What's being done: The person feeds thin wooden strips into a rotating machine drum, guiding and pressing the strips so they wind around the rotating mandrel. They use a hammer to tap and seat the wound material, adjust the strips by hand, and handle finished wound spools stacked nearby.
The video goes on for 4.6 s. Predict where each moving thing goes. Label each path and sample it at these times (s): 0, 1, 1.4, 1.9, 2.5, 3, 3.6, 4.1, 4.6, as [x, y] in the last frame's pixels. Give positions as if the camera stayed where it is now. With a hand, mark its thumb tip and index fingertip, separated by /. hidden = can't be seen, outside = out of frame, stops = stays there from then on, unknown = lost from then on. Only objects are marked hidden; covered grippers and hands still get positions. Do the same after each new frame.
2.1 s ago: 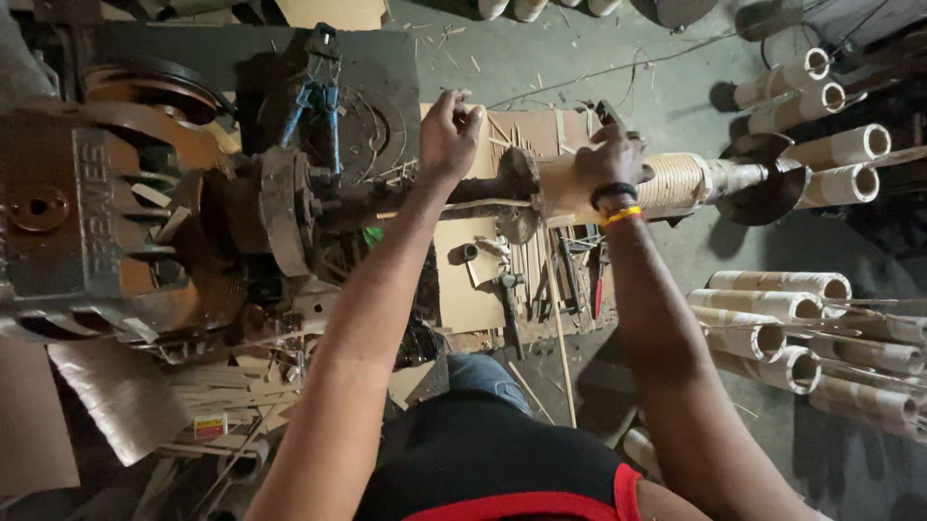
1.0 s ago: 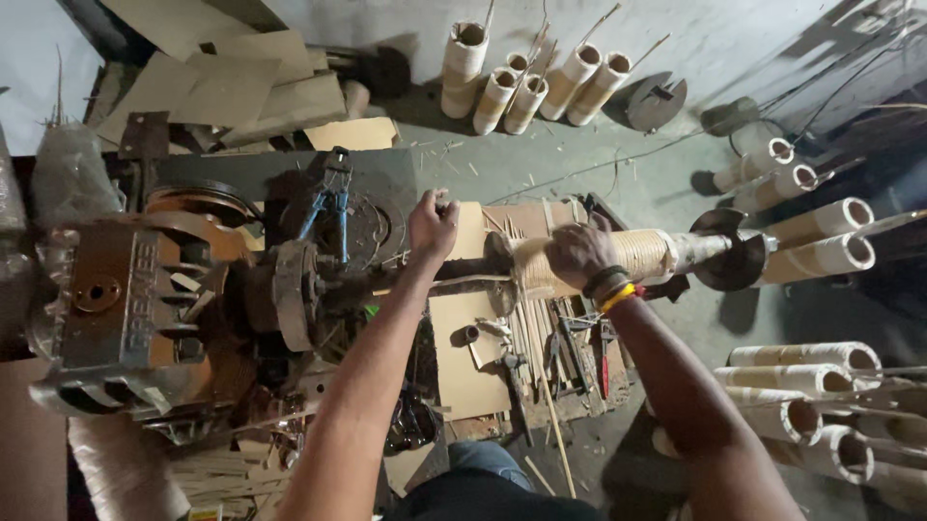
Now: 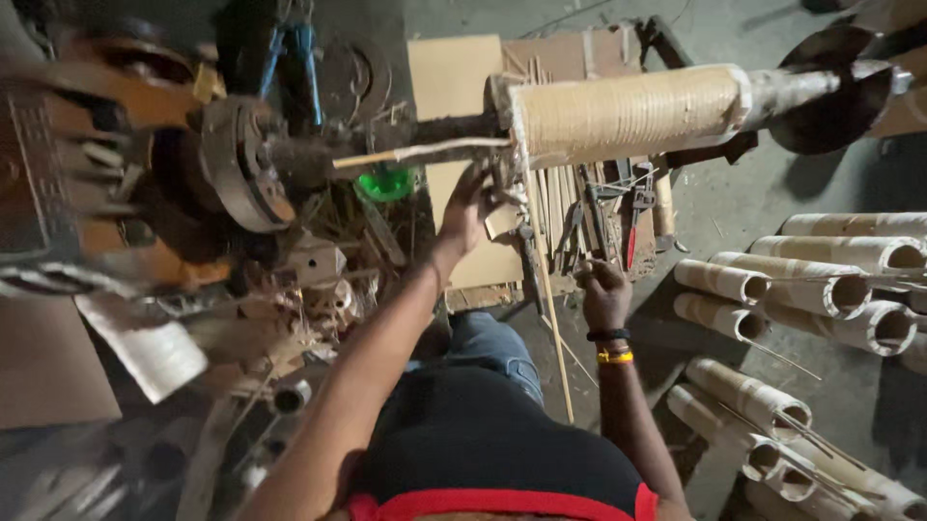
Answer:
left hand: [489, 171]/[495, 156] [482, 130]/[493, 124] [504, 124]/[513, 132] [466, 247]/[472, 265] [422, 260]/[426, 262] [402, 279]/[407, 294] [381, 310]/[385, 308] [399, 323]/[402, 321] [453, 252]/[447, 243]
right hand: [588, 263]/[583, 254] [595, 276]/[592, 272] [582, 263]/[580, 274] [517, 132]/[483, 146] [546, 129]/[513, 131] [548, 144]/[528, 141] [365, 195]/[368, 160] [382, 196]/[394, 167] [461, 192]/[464, 180]

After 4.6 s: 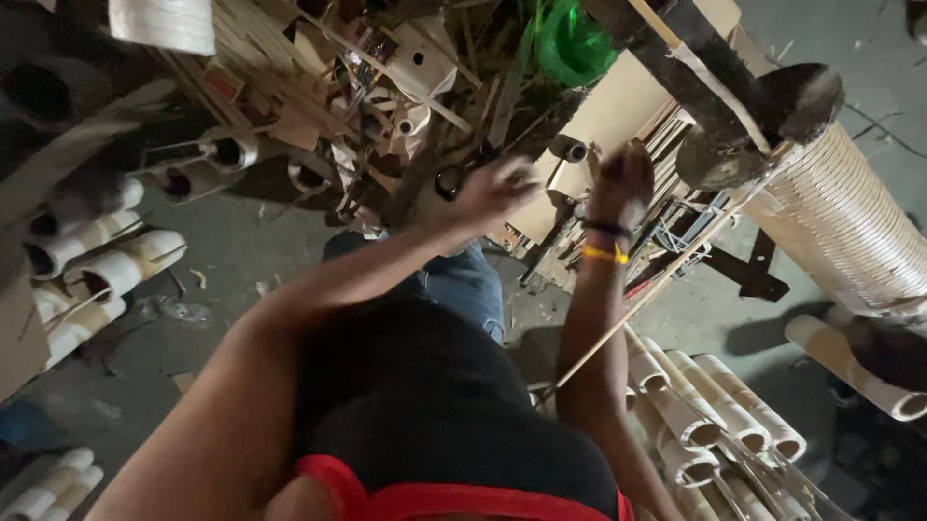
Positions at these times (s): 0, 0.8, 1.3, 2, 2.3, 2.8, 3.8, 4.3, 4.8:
left hand: [549, 183]/[549, 168] [712, 109]/[719, 105] [703, 111]/[708, 100] [706, 127]/[708, 134] [687, 132]/[687, 140] [578, 183]/[576, 190] [483, 168]/[479, 169] [454, 172]/[457, 161] [478, 215]/[488, 192]
right hand: [615, 137]/[630, 129] [697, 135]/[719, 122] [718, 94]/[719, 102] [739, 117]/[724, 87] [739, 163]/[726, 131] [760, 232]/[760, 194] [745, 196]/[749, 143] [723, 197]/[723, 193] [756, 204]/[747, 194]

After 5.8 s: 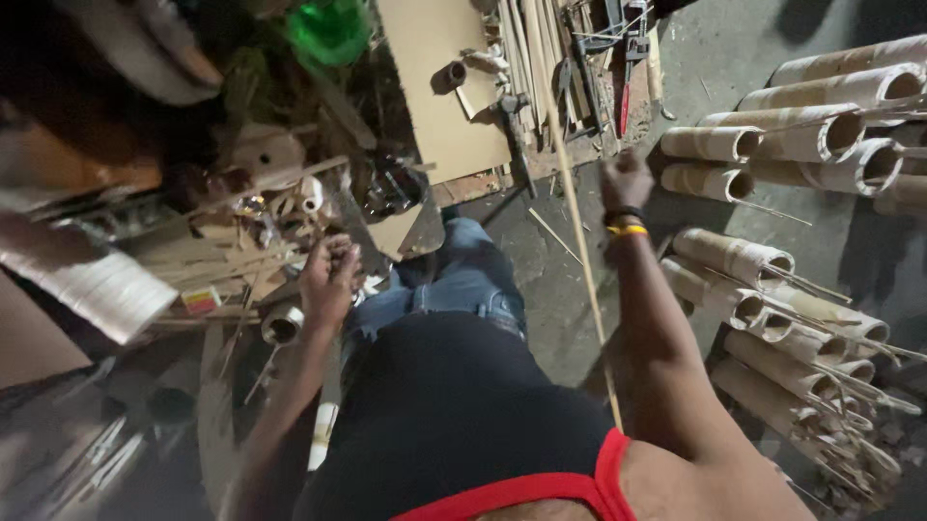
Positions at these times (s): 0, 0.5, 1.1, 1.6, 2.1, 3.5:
dark metal pincers: [559, 91] [548, 102] [562, 153] [619, 228] [481, 148] [513, 110]
left hand: [354, 253]/[349, 245] [378, 230]/[356, 212] [542, 114]/outside [530, 99]/outside outside [545, 82]/outside
right hand: [605, 147]/[621, 141] [530, 122]/[562, 107] [567, 166]/[545, 151] [596, 281]/[673, 208] [450, 181]/[452, 151] [450, 113]/[452, 96]

